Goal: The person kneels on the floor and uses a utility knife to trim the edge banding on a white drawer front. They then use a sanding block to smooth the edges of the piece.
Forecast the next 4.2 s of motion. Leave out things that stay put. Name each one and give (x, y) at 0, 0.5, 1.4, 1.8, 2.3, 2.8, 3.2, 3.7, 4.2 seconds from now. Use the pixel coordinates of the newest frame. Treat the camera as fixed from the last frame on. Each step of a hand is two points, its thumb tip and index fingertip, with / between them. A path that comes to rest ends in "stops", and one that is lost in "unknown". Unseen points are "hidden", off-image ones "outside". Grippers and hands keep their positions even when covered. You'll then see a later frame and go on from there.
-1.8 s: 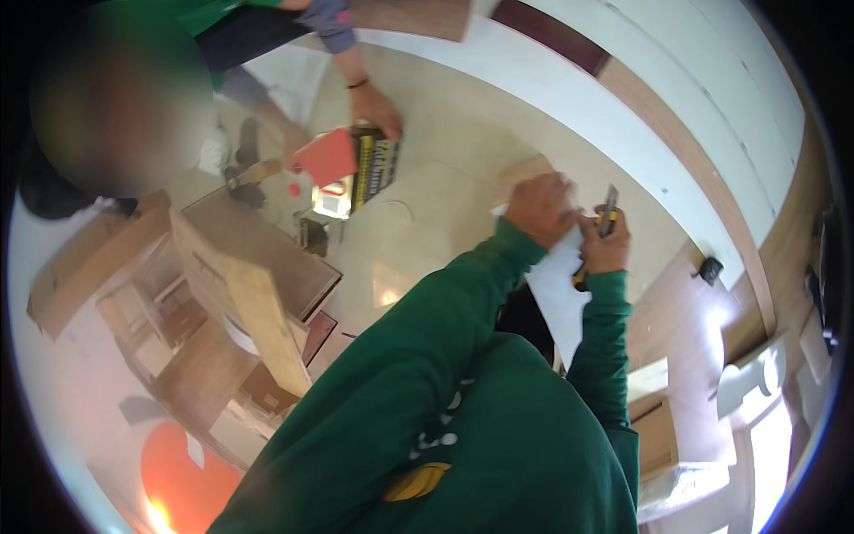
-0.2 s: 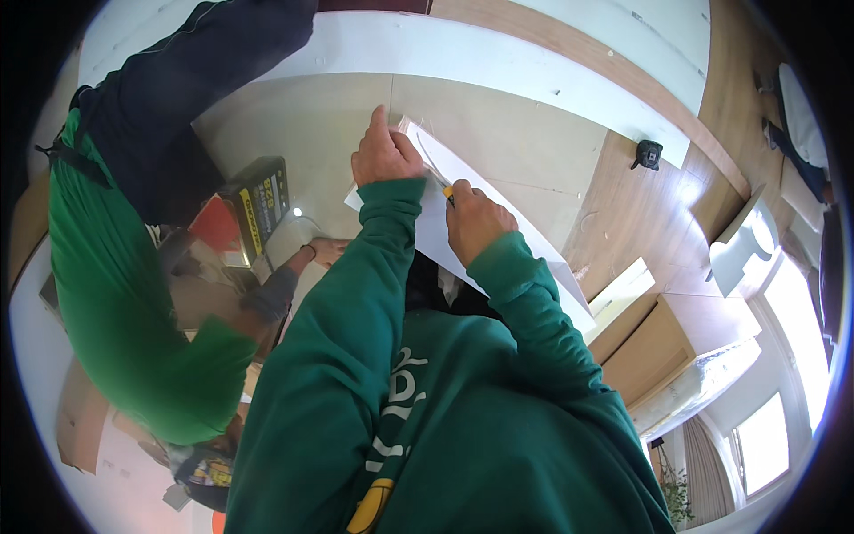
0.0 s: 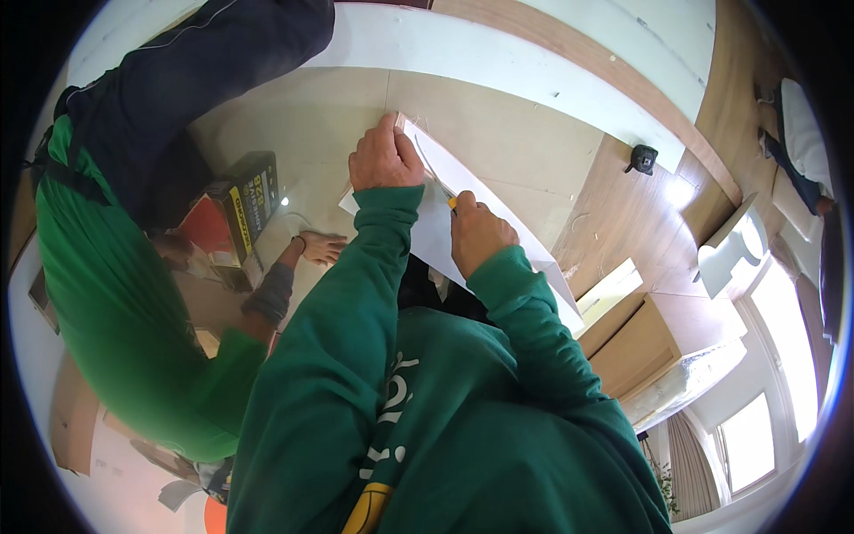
yellow and black utility knife: (451, 200) (453, 205) (459, 207) (465, 214) (466, 217) (472, 217) (476, 224) (482, 239) (481, 235)
right hand: (462, 227)/(468, 217) (465, 236)/(472, 219) (471, 233)/(476, 223) (475, 234)/(481, 228) (477, 233)/(483, 228) (478, 229)/(485, 227) (483, 238)/(489, 233) (489, 245)/(496, 242) (493, 250)/(496, 244)

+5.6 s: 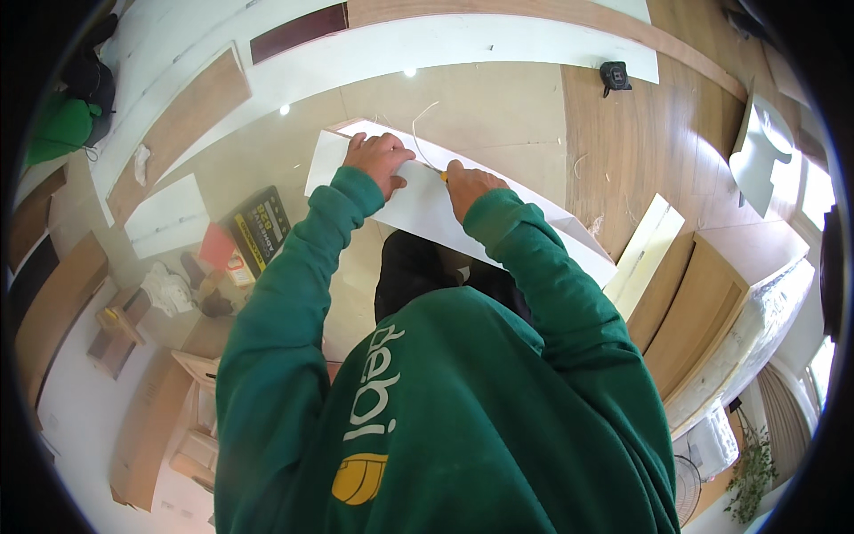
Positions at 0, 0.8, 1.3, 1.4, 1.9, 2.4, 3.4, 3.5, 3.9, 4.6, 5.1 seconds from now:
yellow and black utility knife: (444, 175) (454, 193) (455, 193) (452, 190) (456, 188) (460, 197) (459, 192) (457, 186) (468, 193) (478, 203) (477, 203)
thin edge banding strip: (414, 125) (414, 125) (414, 125) (414, 125) (414, 125) (414, 125) (414, 125) (414, 125) (439, 124) (467, 141) (465, 134)
left hand: (399, 182)/(408, 159) (421, 154)/(410, 166) (421, 161)/(416, 170) (423, 161)/(415, 169) (421, 165)/(414, 172) (418, 166)/(411, 174) (419, 156)/(410, 163) (424, 159)/(419, 155) (446, 178)/(455, 173) (460, 183)/(464, 181) (463, 181)/(467, 177)
right hand: (459, 188)/(461, 183) (470, 204)/(472, 199) (471, 208)/(473, 199) (468, 204)/(470, 196) (476, 209)/(478, 205) (477, 212)/(479, 207) (473, 204)/(475, 199) (472, 210)/(474, 204) (481, 202)/(484, 197) (490, 211)/(495, 206) (492, 217)/(495, 209)

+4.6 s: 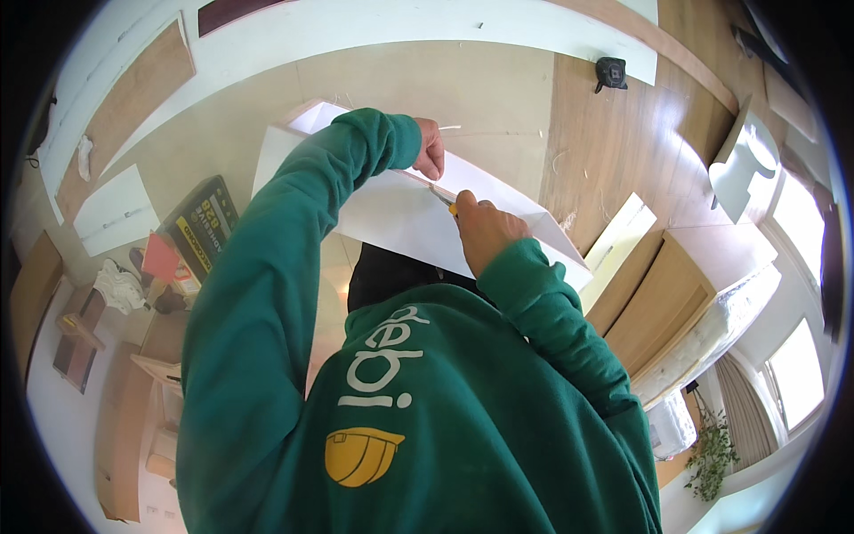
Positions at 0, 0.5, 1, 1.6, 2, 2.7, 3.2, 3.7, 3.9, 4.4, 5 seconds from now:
yellow and black utility knife: (452, 208) (451, 209) (456, 211) (456, 204) (466, 211) (478, 217) (484, 222) (482, 219) (490, 230) stops
thin edge banding strip: (440, 129) (440, 117) (448, 119) (463, 121) (467, 122) (478, 124) (482, 126) (486, 131) (487, 135) (497, 130) (507, 140)
left hand: (430, 179)/(434, 175) (433, 177)/(438, 172) (435, 174)/(440, 167) (442, 172)/(445, 163) (448, 171)/(451, 163) (454, 169)/(457, 162) (456, 166)/(458, 159) (459, 167)/(461, 161) (458, 173)/(461, 163) (468, 168)/(470, 160) (473, 165)/(474, 160)
right hand: (465, 219)/(471, 213) (468, 226)/(471, 217) (475, 232)/(477, 221) (475, 223)/(476, 216) (480, 228)/(485, 223) (496, 237)/(497, 229) (498, 236)/(502, 231) (496, 233)/(499, 227) (501, 242)/(505, 236) (508, 241)/(510, 235) (509, 242)/(511, 235)

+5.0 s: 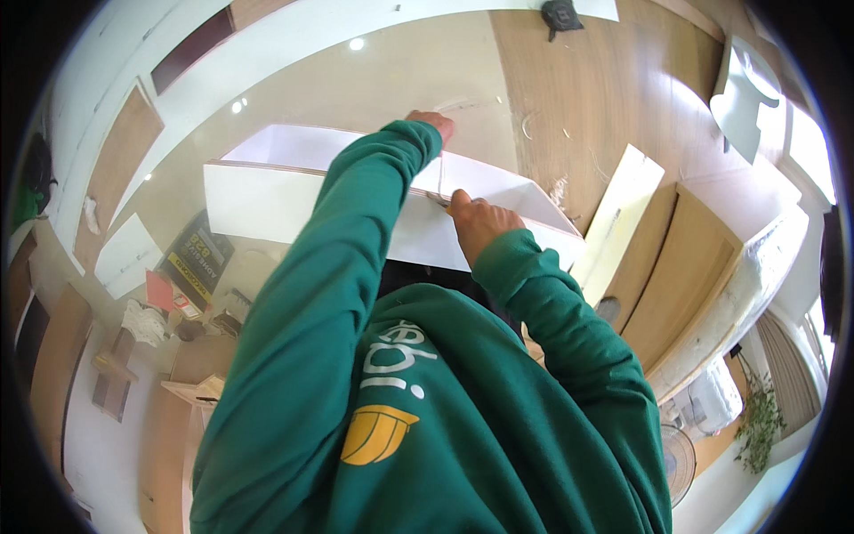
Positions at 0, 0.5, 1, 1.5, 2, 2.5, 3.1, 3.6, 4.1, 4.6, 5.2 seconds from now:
yellow and black utility knife: (448, 207) (445, 204) (447, 206) (456, 209) (452, 207) (457, 207) (473, 216) (482, 218) (482, 215) (486, 213) (503, 223)
thin edge banding strip: hidden (432, 185) (435, 186) (437, 187) (471, 157) (474, 145) (477, 138) (484, 143) (491, 140) (499, 137) (509, 145)
left hand: (435, 147)/(435, 143) (427, 124)/(455, 78) (429, 186)/(442, 187) (435, 189)/(431, 188) (444, 186)/(444, 184) (453, 186)/(453, 182) (458, 183)/(459, 179) (465, 182)/(465, 180) (474, 183)/(473, 179) (479, 182)/(479, 179) (487, 181)/(485, 177)
right hand: (466, 220)/(469, 213) (465, 218)/(468, 213) (466, 219)/(468, 212) (476, 225)/(477, 217) (474, 222)/(475, 215) (479, 224)/(481, 216) (491, 228)/(492, 221) (499, 228)/(500, 221) (500, 227)/(502, 220) (504, 229)/(507, 223) (517, 233)/(521, 228)

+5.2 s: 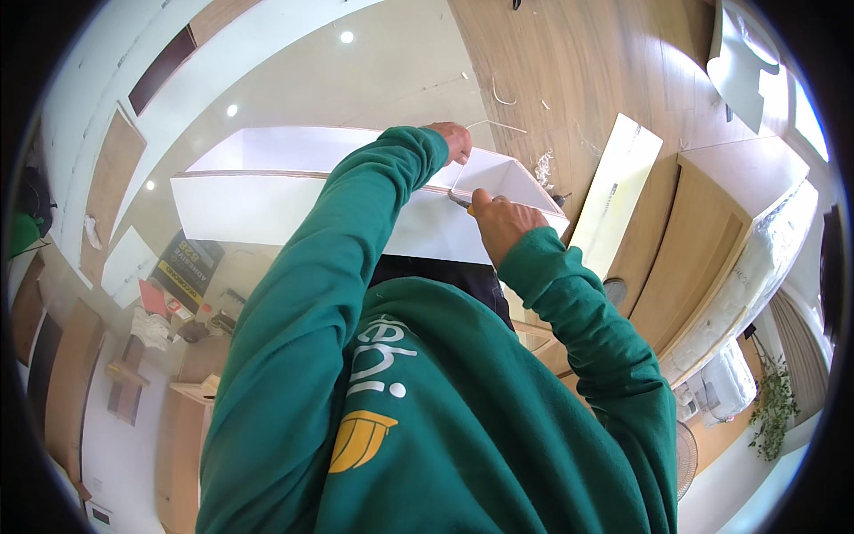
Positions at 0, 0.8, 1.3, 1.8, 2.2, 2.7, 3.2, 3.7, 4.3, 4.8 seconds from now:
white wooden drawer: (370, 188) (370, 188) (370, 188) (370, 188) (366, 184) (379, 131) (333, 150) (326, 180) (310, 198) (310, 198)
yellow and black utility knife: (470, 208) (478, 214) (482, 206) (490, 209) (522, 206) (550, 195) (485, 235) (508, 244) (424, 234) (423, 237)
thin edge banding strip: (475, 124) (497, 136) (507, 127) (515, 129) (555, 176) (555, 176) (555, 176) (555, 176) (436, 197) (444, 192)
left hand: (462, 165)/(460, 161) (472, 167)/(473, 163) (484, 159)/(486, 155) (487, 149)/(492, 144) (348, 144)/(335, 108) (338, 142)/(321, 129) (354, 161)/(329, 155) (411, 202)/(385, 189) (425, 211)/(419, 207) (433, 212)/(430, 207)
right hand: (486, 218)/(491, 212) (499, 227)/(499, 219) (505, 220)/(507, 212) (509, 217)/(509, 210) (520, 209)/(527, 203) (524, 202)/(543, 198) (465, 241)/(483, 241) (497, 260)/(501, 250) (438, 248)/(444, 244) (439, 252)/(448, 250)

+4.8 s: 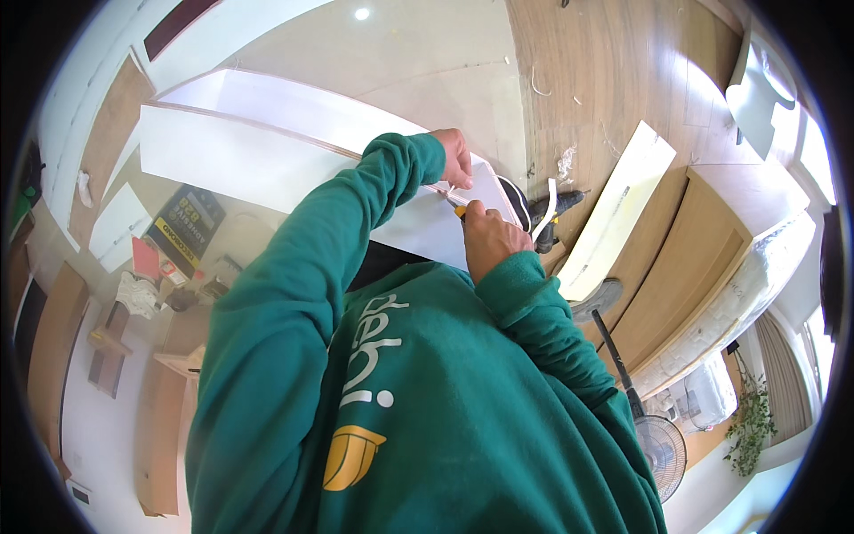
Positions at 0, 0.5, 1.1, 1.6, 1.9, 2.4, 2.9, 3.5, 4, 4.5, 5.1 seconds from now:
white wooden drawer: (324, 158) (324, 158) (324, 158) (324, 158) (324, 158) (324, 158) (324, 158) (329, 166) (331, 170) stops
yellow and black utility knife: (459, 210) (458, 208) (464, 222) (476, 221) (483, 226) (487, 225) (489, 226) (502, 238) (506, 238) (508, 241) (517, 246)
thin edge banding strip: (480, 168) (483, 166) (491, 180) (498, 175) (506, 181) (513, 177) (510, 139) (587, 186) stops
left hand: (465, 187)/(461, 182) (468, 184)/(467, 177) (474, 188)/(473, 182) (474, 182)/(474, 176) (481, 184)/(481, 180) (485, 179)/(484, 174) (464, 138)/(465, 128) (445, 151)/(432, 138) (445, 146)/(433, 131) (443, 133)/(442, 125) (445, 133)/(443, 123)
right hand: (474, 227)/(482, 225) (478, 225)/(482, 222) (481, 228)/(486, 227) (493, 235)/(497, 233) (494, 235)/(499, 233) (502, 240)/(507, 237) (506, 245)/(509, 241) (515, 252)/(518, 246) (519, 248)/(521, 245) (526, 255)/(527, 251) (530, 253)/(531, 250)

